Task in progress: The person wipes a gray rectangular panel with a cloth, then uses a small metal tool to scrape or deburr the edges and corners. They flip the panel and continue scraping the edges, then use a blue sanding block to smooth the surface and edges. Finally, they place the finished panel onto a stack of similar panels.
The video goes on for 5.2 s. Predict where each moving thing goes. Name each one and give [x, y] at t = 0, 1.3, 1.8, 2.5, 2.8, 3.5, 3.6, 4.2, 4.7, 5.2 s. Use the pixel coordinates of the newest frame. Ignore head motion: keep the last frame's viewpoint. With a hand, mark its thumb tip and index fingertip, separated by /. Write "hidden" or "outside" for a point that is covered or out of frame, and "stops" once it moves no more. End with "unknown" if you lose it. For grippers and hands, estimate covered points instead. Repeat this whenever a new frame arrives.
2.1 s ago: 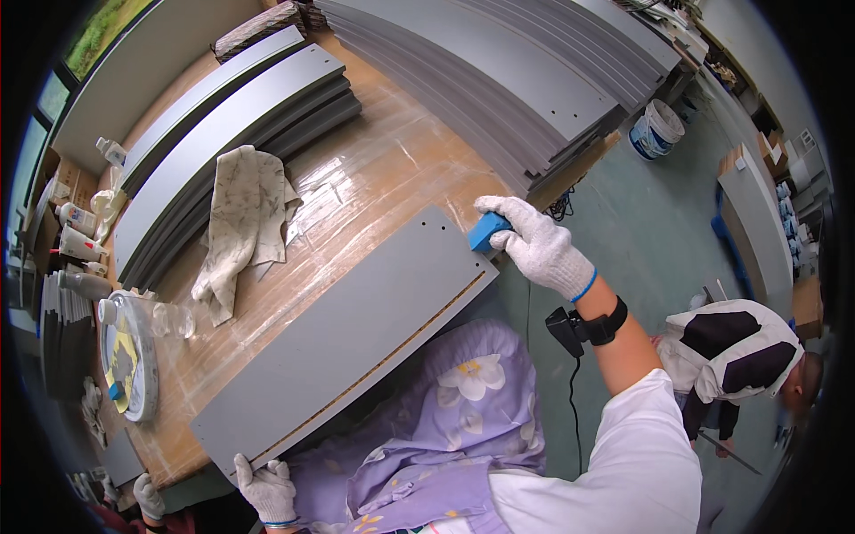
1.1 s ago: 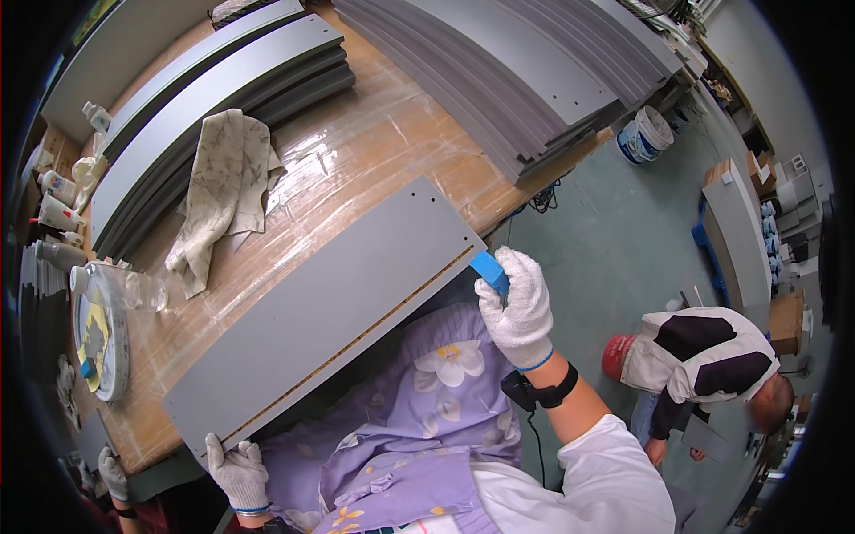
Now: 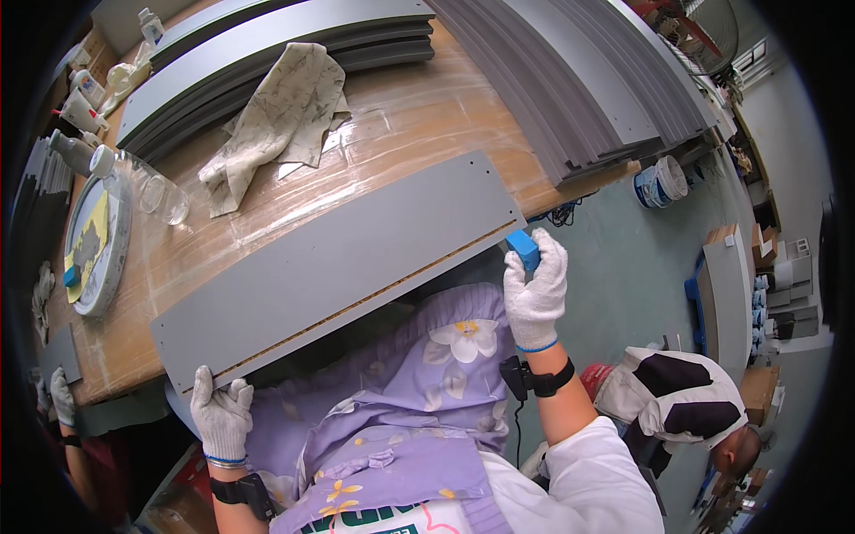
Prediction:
gray rectangular grooved panel: [339, 264] [292, 297] [246, 318] [225, 324] [218, 327] [189, 342] [186, 342] [180, 353] [181, 356] [189, 354]
blue sanding block: [524, 250] [394, 308] [316, 357] [238, 390] [404, 305] [259, 383] [217, 402] [207, 408] [207, 414] [142, 287]
left hand: [199, 368]/[208, 361] [170, 391]/[176, 364] [171, 389]/[184, 362] [172, 390]/[191, 361] [173, 391]/[192, 364] [172, 389]/[196, 362] [171, 387]/[194, 360] [169, 388]/[195, 363] [165, 389]/[202, 362] [200, 394]/[184, 366]
right hand: [510, 256]/[538, 231] [402, 320]/[387, 297] [334, 364]/[296, 349] [265, 400]/[225, 389] [420, 309]/[388, 289] [283, 390]/[236, 377] [239, 408]/[197, 395] [233, 412]/[187, 405] [231, 417]/[184, 408] [141, 297]/[131, 259]

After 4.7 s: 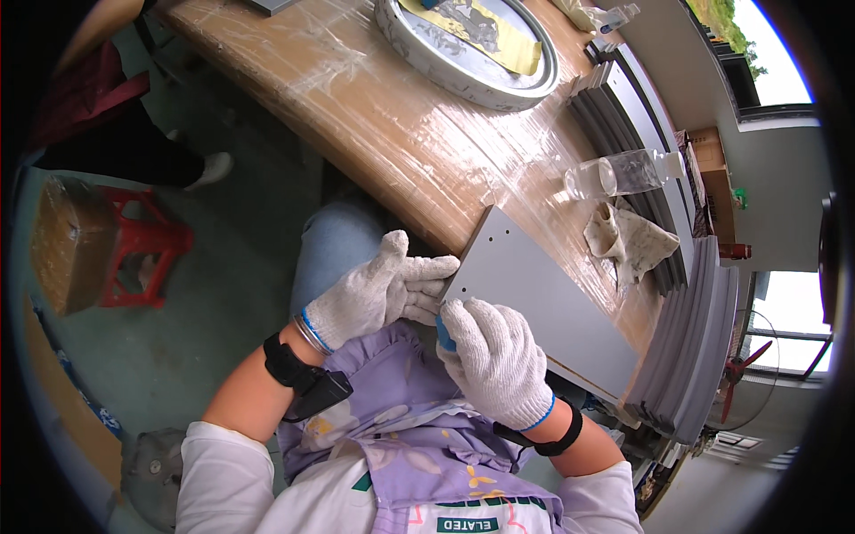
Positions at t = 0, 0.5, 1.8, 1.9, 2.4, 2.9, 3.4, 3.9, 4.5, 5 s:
gray rectangular grooved panel: [552, 306] [542, 303] [590, 376] [590, 379] [597, 378] [585, 368] [552, 343] [531, 316] [511, 307] [496, 305]
blue sanding block: [445, 331] [589, 229] [584, 427] [602, 417] [530, 460] [601, 411] [616, 401] [632, 372] [647, 370] [641, 310]
left hand: [392, 230]/[456, 272] [424, 290]/[424, 240] [535, 360]/[536, 337] [534, 361]/[542, 340] [540, 358]/[551, 343] [521, 350]/[521, 327] [439, 337]/[444, 320] [403, 282]/[414, 276] [369, 257]/[377, 253] [344, 252]/[337, 243]
right hand: [448, 352]/[445, 305] [587, 235]/[603, 202] [564, 428]/[603, 423] [581, 418]/[619, 412] [511, 467]/[545, 461] [586, 413]/[622, 405] [601, 404]/[636, 397] [622, 374]/[648, 368] [644, 369]/[658, 364] [646, 313]/[649, 301]

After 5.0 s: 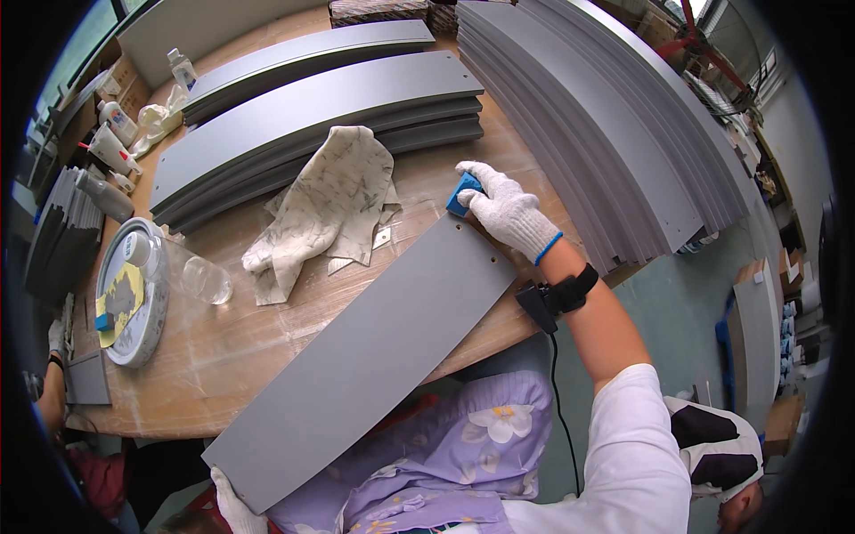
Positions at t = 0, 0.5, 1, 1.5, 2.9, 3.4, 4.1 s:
gray rectangular grooved panel: [371, 356] [374, 357] [370, 352] [366, 349] [387, 368] stops
blue sanding block: [465, 195] [465, 194] [474, 204] [504, 232] [450, 204] [429, 219] [417, 233]
left hand: [212, 471]/[225, 457] [213, 471]/[230, 453] [212, 471]/[227, 454] [212, 469]/[223, 452] [223, 465]/[237, 450] stops
right hand: [467, 193]/[466, 171] [473, 196]/[464, 172] [481, 206]/[470, 179] [517, 240]/[504, 210] [458, 198]/[448, 173] [440, 216]/[426, 190] [431, 232]/[401, 213]

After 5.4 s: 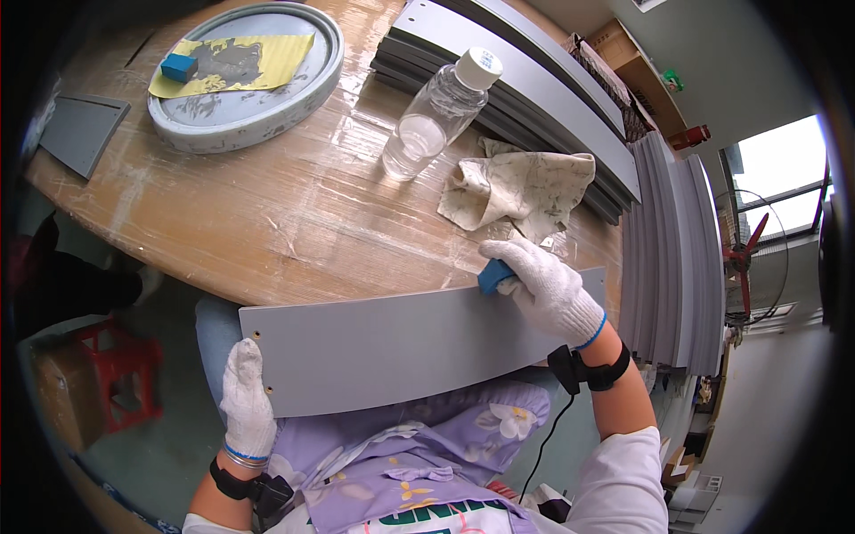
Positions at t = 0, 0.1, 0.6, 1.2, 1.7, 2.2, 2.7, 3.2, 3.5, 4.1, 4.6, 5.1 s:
gray rectangular grooved panel: [436, 344] [432, 345] [415, 345] [408, 346] [394, 346] [401, 347] [400, 339] [402, 337] [412, 349] [439, 342] [445, 330] [494, 325]
blue sanding block: [496, 276] [502, 272] [412, 278] [319, 290] [235, 302] [227, 314] [243, 378] [232, 355] [238, 314] [262, 127] [272, 100] [272, 100]
left hand: [241, 348]/[263, 340] [245, 348]/[269, 342] [257, 346]/[280, 337] [266, 345]/[288, 334] [215, 353]/[308, 353] [209, 361]/[306, 353] [214, 362]/[301, 353] [218, 361]/[304, 352] [219, 359]/[306, 355] [228, 354]/[271, 344] [245, 355]/[230, 325] [287, 446]/[279, 372]
right hand: [506, 284]/[486, 249] [514, 283]/[499, 243] [435, 289]/[401, 246] [346, 299]/[300, 258] [263, 313]/[219, 270] [250, 322]/[205, 283] [274, 389]/[220, 354] [257, 359]/[206, 328] [260, 317]/[221, 278] [266, 168]/[262, 117] [301, 281]/[301, 207] [466, 397]/[438, 364]

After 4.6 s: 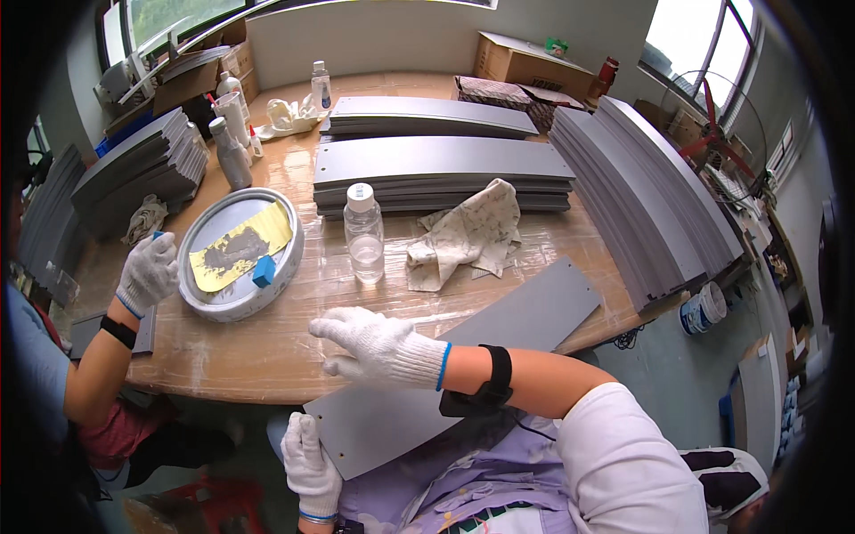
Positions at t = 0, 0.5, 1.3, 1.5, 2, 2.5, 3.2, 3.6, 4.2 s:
gray rectangular grooved panel: [461, 367] [476, 343] [594, 289] [629, 261] [640, 206] stops
left hand: [323, 441]/[302, 417] [343, 457]/[332, 420] [601, 393]/[576, 360] [645, 326]/[633, 314] [656, 235]/[646, 238] [686, 350]/[672, 348] [592, 272]/[579, 287] [623, 242]/[615, 260] [589, 230]/[582, 239]
right hand: [334, 369]/[317, 326] [494, 407]/[468, 394] [633, 322]/[612, 313] [676, 297]/[648, 290] [639, 433]/[632, 424] [641, 434]/[629, 423] [571, 273]/[559, 269] [598, 257]/[583, 281] [572, 243]/[568, 235]

